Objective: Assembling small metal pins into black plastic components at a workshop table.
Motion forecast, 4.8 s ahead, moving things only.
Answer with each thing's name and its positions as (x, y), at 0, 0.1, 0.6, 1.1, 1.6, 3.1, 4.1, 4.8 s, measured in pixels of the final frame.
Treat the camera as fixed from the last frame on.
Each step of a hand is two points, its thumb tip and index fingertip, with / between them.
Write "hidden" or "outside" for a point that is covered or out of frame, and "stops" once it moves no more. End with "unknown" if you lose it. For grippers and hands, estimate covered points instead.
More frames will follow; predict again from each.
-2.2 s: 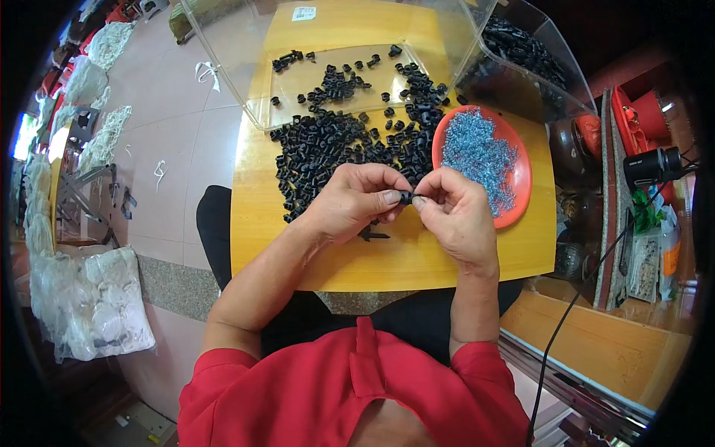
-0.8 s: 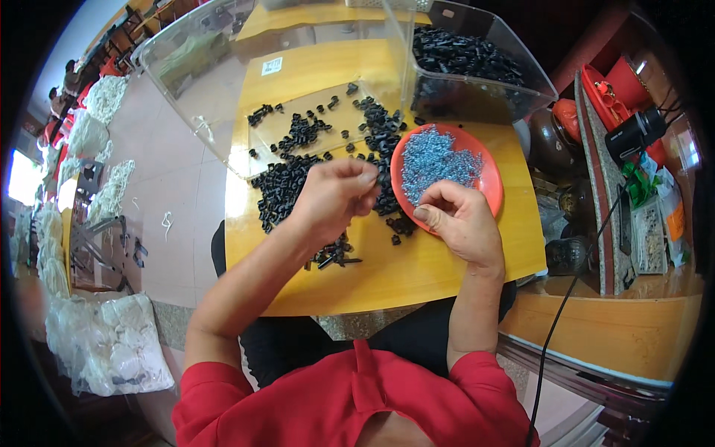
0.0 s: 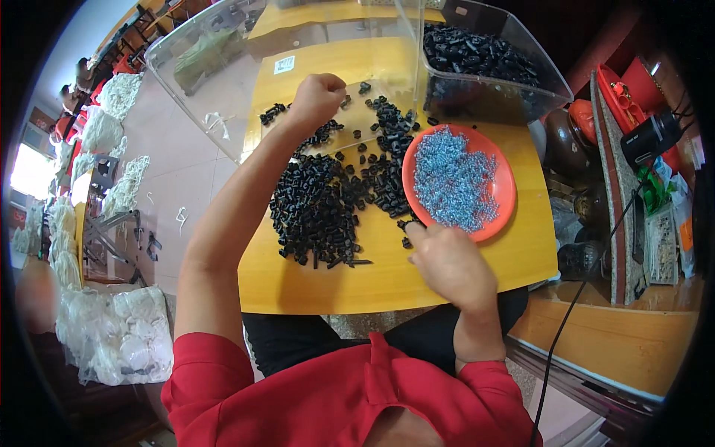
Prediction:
small black plastic component: hidden hidden hidden hidden (357, 176) (387, 207) (365, 187) (388, 210)
small black plastic component: hidden hidden hidden hidden hidden hidden (386, 209) (404, 213)
left hand: (343, 93)/(343, 89) (348, 92)/(351, 82) (359, 111)/(365, 104) (355, 146)/(359, 141) (350, 167)/(360, 160) (376, 207)/(385, 199) (353, 183)/(359, 179) (378, 207)/(387, 201)
right hand: (420, 258)/(424, 243) (406, 257)/(410, 243) (388, 248)/(386, 238) (398, 238)/(390, 229) (441, 205)/(437, 193) (394, 207)/(397, 203) (395, 215)/(388, 203) (408, 213)/(407, 201)

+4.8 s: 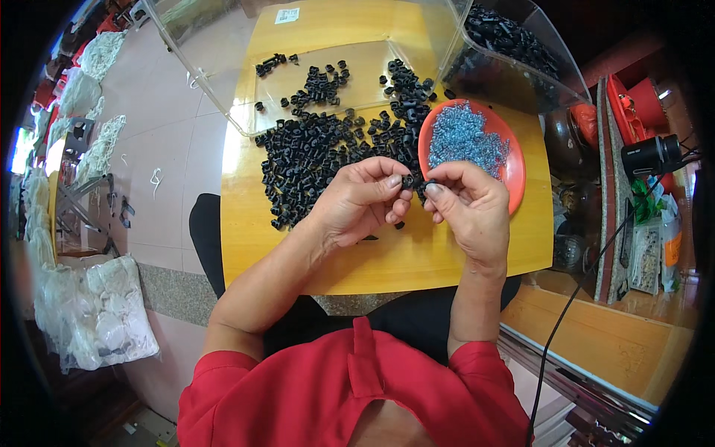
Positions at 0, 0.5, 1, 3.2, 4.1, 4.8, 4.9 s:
small black plastic component: (407, 182) (410, 191) (407, 192) (411, 196) (430, 165) hidden hidden
small black plastic component: (426, 188) (417, 191) (413, 192) (417, 196) (435, 164) hidden hidden
left hand: (396, 177)/(406, 172) (406, 186)/(412, 183) (404, 191)/(407, 187) (407, 196)/(411, 190) (423, 160)/(427, 159) (424, 107)/(417, 106) (392, 132)/(389, 128)
right hand: (430, 188)/(430, 175) (422, 193)/(424, 188) (414, 195)/(416, 196) (425, 199)/(424, 199) (486, 181)/(477, 184) (468, 186)/(472, 174) (463, 188)/(463, 172)

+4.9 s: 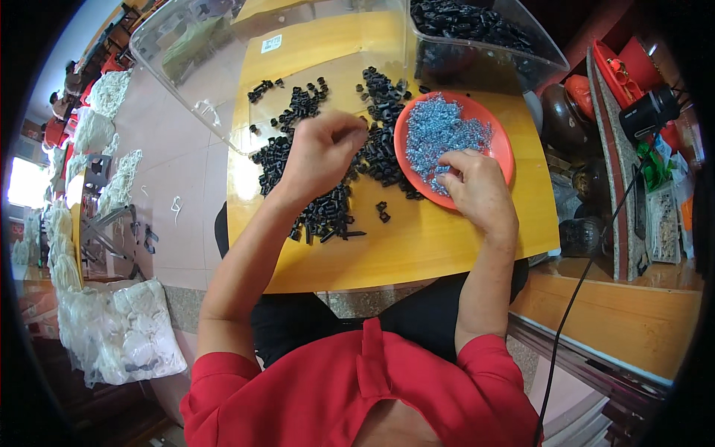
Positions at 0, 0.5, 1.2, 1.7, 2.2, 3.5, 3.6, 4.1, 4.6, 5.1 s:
small black plastic component: hidden hidden (357, 164) (380, 188) (382, 193) (372, 176) (374, 178) (379, 187) (382, 193) (381, 195)
small black plastic component: hidden hidden hidden hidden hidden (405, 171) (404, 175) (388, 186) (389, 192) (389, 196)
left hand: (365, 134)/(363, 131) (366, 157)/(379, 145) (352, 170)/(354, 160) (377, 193)/(380, 185) (381, 199)/(384, 188) (366, 177)/(372, 170) (367, 178)/(375, 170) (375, 187)/(378, 180) (379, 195)/(383, 190) (377, 196)/(380, 191)
right hand: (446, 178)/(445, 162) (435, 174)/(428, 157) (447, 160)/(445, 156) (419, 179)/(414, 172) (392, 190)/(389, 188) (408, 177)/(403, 167) (409, 175)/(403, 167) (393, 189)/(393, 182) (393, 195)/(395, 191) (385, 200)/(390, 188)

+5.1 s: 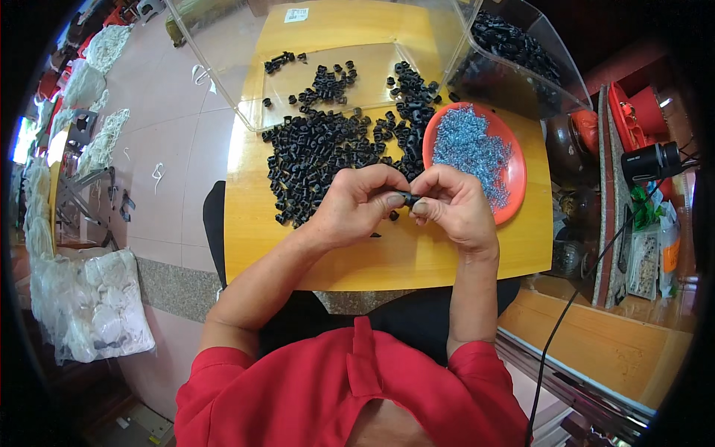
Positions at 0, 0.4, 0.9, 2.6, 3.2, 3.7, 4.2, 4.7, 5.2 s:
small black plastic component: (407, 199) (409, 198) (491, 101) hidden hidden hidden hidden hidden hidden
small black plastic component: (414, 201) (414, 200) (496, 100) hidden hidden hidden hidden hidden hidden
small black plastic component: hidden hidden hidden hidden (385, 161) (394, 175) (399, 185) (407, 197) (379, 160)
small metal pin: hidden hidden hidden hidden hidden (437, 181) (421, 183) (412, 195) hidden
left hand: (401, 198)/(404, 194) (406, 199)/(410, 194) (478, 89)/(478, 98) (395, 145)/(397, 141) (380, 163)/(382, 148) (389, 172)/(394, 164) (399, 186)/(401, 175) (405, 204)/(405, 191) (379, 164)/(378, 154)
right hand: (412, 205)/(418, 193) (409, 206)/(420, 194) (487, 180)/(492, 183) (464, 180)/(458, 173) (461, 175)/(454, 163) (443, 183)/(444, 177) (429, 189)/(428, 182) (423, 199)/(422, 186) (401, 216)/(406, 210)

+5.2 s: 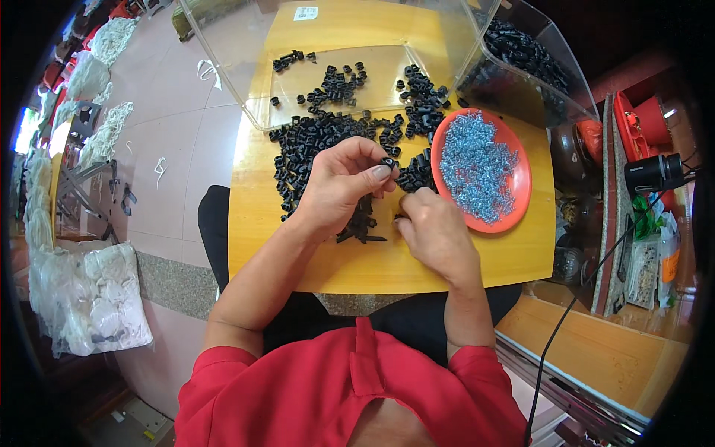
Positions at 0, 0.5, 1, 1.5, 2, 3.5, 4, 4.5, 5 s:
small black plastic component: (388, 164) (406, 187) (414, 202) (409, 202) (413, 205) hidden hidden hidden hidden
small black plastic component: hidden (430, 194) (424, 202) (418, 203) (421, 207) hidden hidden hidden hidden
small black plastic component: hidden hidden hidden hidden hidden hidden hidden (391, 154) (402, 171)
left hand: (388, 169)/(387, 159) (401, 190)/(410, 180) (410, 202)/(414, 195) (407, 206)/(412, 198) (407, 208)/(413, 201) (415, 68)/(417, 59) (387, 103)/(403, 99) (384, 155)/(390, 134) (397, 169)/(402, 155)
right hand: (407, 220)/(412, 214) (437, 199)/(433, 188) (432, 208)/(432, 197) (424, 207)/(425, 203) (423, 208)/(428, 197) (475, 180)/(483, 151) (477, 176)/(475, 157) (475, 176)/(476, 168) (464, 186)/(462, 176)

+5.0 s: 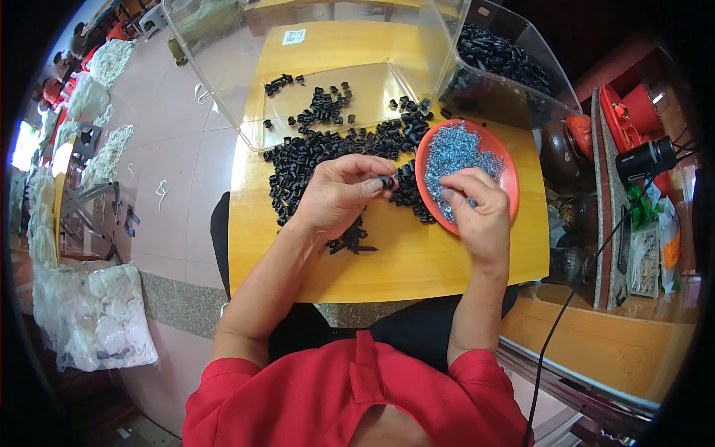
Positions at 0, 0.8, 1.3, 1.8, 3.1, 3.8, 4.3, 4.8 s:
small black plastic component: (385, 182) (400, 200) (395, 185) (401, 193) (367, 157) (386, 183) (396, 198) (398, 203)
small black plastic component: hidden hidden hidden hidden hidden (411, 189) (405, 198) (405, 202)
left hand: (381, 181)/(385, 167) (398, 199)/(402, 191) (389, 182)/(392, 176) (397, 193)/(399, 188) (360, 158)/(360, 151) (379, 179)/(383, 174) (392, 194)/(395, 190) (395, 205)/(398, 202)
right hand: (447, 192)/(444, 183) (412, 206)/(413, 197) (411, 196)/(410, 182) (412, 192)/(409, 181) (386, 207)/(386, 203) (412, 191)/(409, 181) (411, 201)/(411, 192) (409, 205)/(409, 201)

